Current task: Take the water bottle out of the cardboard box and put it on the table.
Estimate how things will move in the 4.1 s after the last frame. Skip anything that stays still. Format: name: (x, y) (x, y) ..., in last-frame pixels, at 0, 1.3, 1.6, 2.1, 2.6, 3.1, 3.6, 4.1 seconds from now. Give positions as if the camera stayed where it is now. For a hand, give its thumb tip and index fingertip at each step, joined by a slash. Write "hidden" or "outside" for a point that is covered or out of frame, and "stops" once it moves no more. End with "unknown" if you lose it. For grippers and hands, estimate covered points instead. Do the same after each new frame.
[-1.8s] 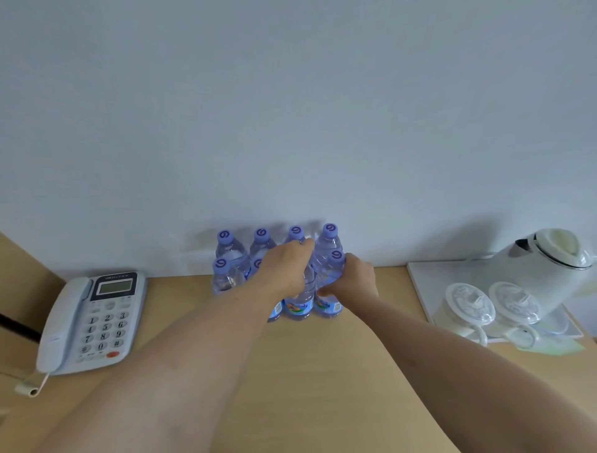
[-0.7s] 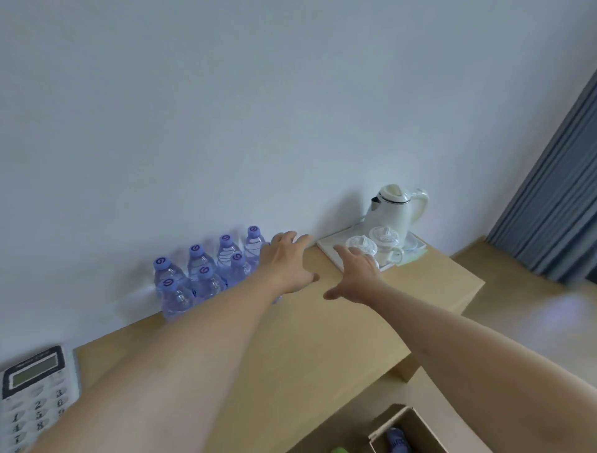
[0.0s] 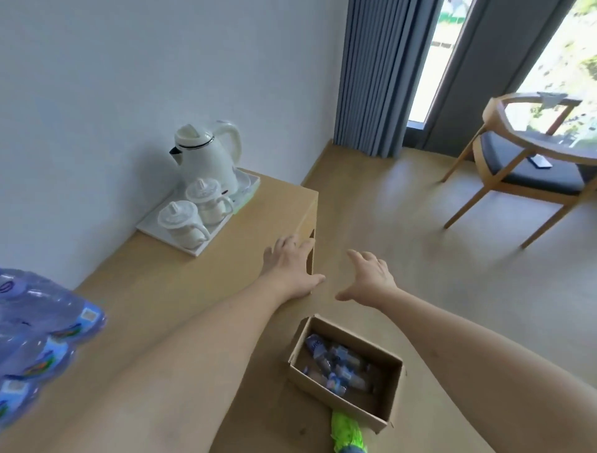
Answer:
clear water bottle with blue cap: (319, 352) (319, 352) (317, 345) (327, 358) (338, 330) (339, 266) (220, 211) outside
clear water bottle with blue cap: (351, 376) (351, 376) (348, 374) (348, 370) (355, 338) (362, 267) (279, 225) (62, 325)
left hand: (326, 274)/(310, 236) (334, 363)/(336, 351) (327, 362)/(335, 358) (326, 363)/(332, 350) (341, 338)/(337, 323) (351, 272)/(336, 258) (238, 207)/(210, 184) outside
right hand: (334, 295)/(350, 248) (353, 383)/(360, 371) (356, 384)/(361, 372) (354, 381)/(359, 369) (361, 347)/(364, 337) (377, 268)/(375, 262) (277, 226)/(276, 185) (61, 325)/(33, 279)

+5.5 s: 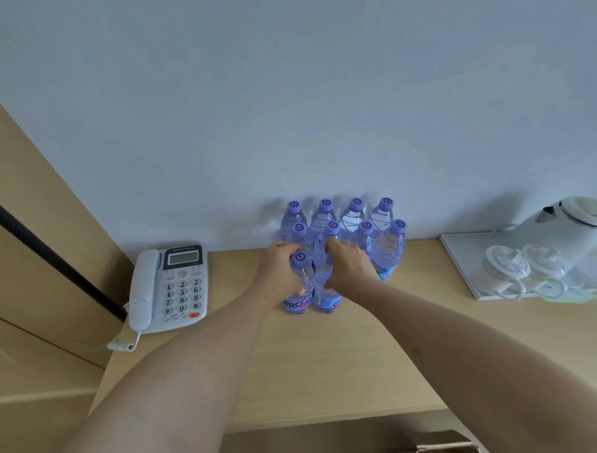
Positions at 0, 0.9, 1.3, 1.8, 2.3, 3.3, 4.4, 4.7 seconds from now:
left hand: (300, 289)/(304, 256) (436, 263)/(436, 226) outside outside outside outside outside outside
right hand: (330, 286)/(331, 256) (444, 292)/(465, 249) outside outside outside outside outside outside

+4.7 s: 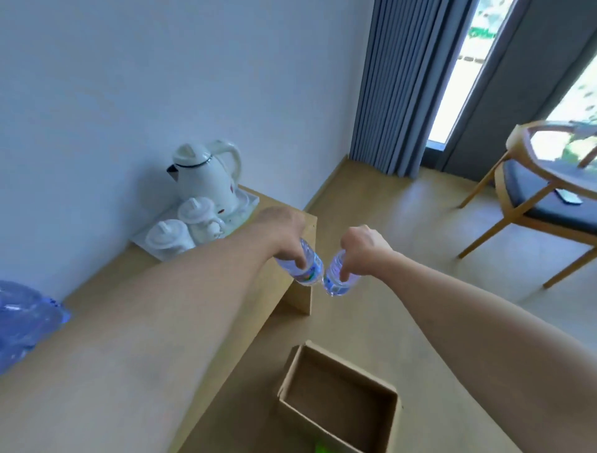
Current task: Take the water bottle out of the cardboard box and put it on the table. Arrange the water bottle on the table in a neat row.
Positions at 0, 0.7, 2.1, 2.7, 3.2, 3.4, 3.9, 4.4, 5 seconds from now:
clear water bottle with blue cap: (301, 263) (29, 367) (7, 400) stops
clear water bottle with blue cap: (340, 274) (124, 320) (45, 357) (50, 368) stops
left hand: (302, 266)/(287, 245) (6, 386)/(4, 334) outside outside outside outside outside outside outside
right hand: (345, 280)/(352, 263) (92, 343)/(96, 294) (11, 366)/(1, 337) outside outside outside outside outside outside

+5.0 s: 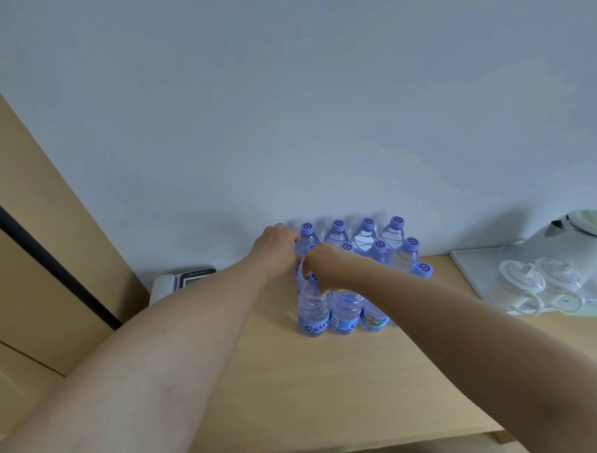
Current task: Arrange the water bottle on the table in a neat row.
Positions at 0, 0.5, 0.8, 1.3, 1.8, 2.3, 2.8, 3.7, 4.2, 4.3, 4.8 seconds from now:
clear water bottle with blue cap: (374, 316) (374, 316) (374, 316) (374, 316) (374, 316) (378, 303) stops
clear water bottle with blue cap: (420, 273) (420, 273) (420, 273) (420, 273) (420, 273) (420, 273) (420, 273) (420, 273) (420, 273) (424, 299) (427, 300)
left hand: (297, 254)/(296, 240) (298, 251)/(299, 238) (305, 258)/(306, 249) (305, 264)/(307, 250) (312, 258)/(313, 251) (337, 252)/(339, 240) (343, 252)/(346, 241) (339, 248)/(341, 236) (348, 243)/(349, 227) (355, 243)/(354, 230) (360, 244)/(357, 232)
right hand: (321, 284)/(305, 275) (343, 288)/(360, 276) (352, 284)/(361, 276) (345, 276)/(356, 272) (339, 273)/(362, 264) (396, 284)/(379, 269) (378, 277)/(396, 269) (383, 271)/(397, 272) (389, 258)/(405, 251) (406, 276)/(410, 260) (416, 277)/(431, 268)

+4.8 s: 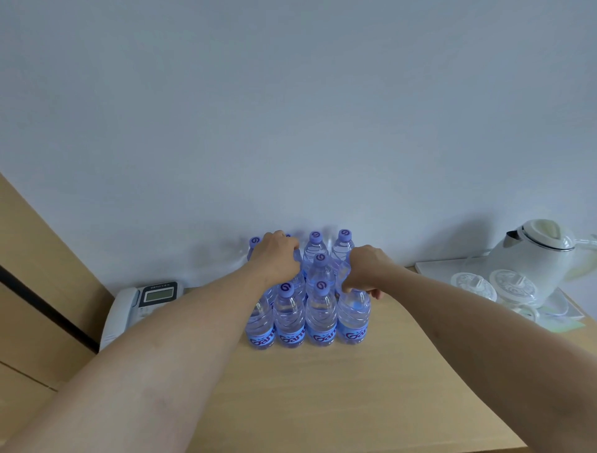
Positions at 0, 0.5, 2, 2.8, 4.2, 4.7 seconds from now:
left hand: (293, 258)/(295, 246) (301, 267)/(303, 254) (297, 248)/(298, 235) (296, 247)/(298, 235) (287, 246)/(294, 232) (283, 251)/(291, 237)
right hand: (347, 290)/(361, 281) (350, 285)/(359, 282) (355, 257)/(351, 257) (354, 255)/(345, 254) (352, 255)/(349, 252) (321, 259)/(324, 254)

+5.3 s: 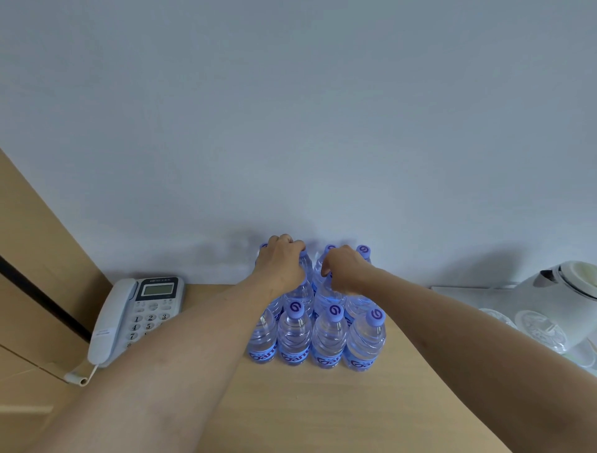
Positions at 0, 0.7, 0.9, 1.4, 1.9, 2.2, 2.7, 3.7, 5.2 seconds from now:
clear water bottle with blue cap: (301, 295) (301, 295) (301, 295) (301, 295) (301, 295) (301, 295) (290, 292) stops
left hand: (293, 265)/(301, 246) (292, 266)/(298, 244) (293, 265)/(298, 243) (293, 264)/(299, 243) (284, 267)/(293, 250) (283, 258)/(292, 242) (261, 256)/(270, 242) (252, 261)/(263, 246) (250, 261)/(261, 243)
right hand: (339, 277)/(327, 273) (334, 282)/(338, 274) (335, 282)/(337, 273) (339, 278)/(328, 275) (339, 278)/(333, 281) (331, 285)/(328, 276) (288, 280)/(302, 273) (300, 280)/(299, 274) (307, 273)/(299, 270)

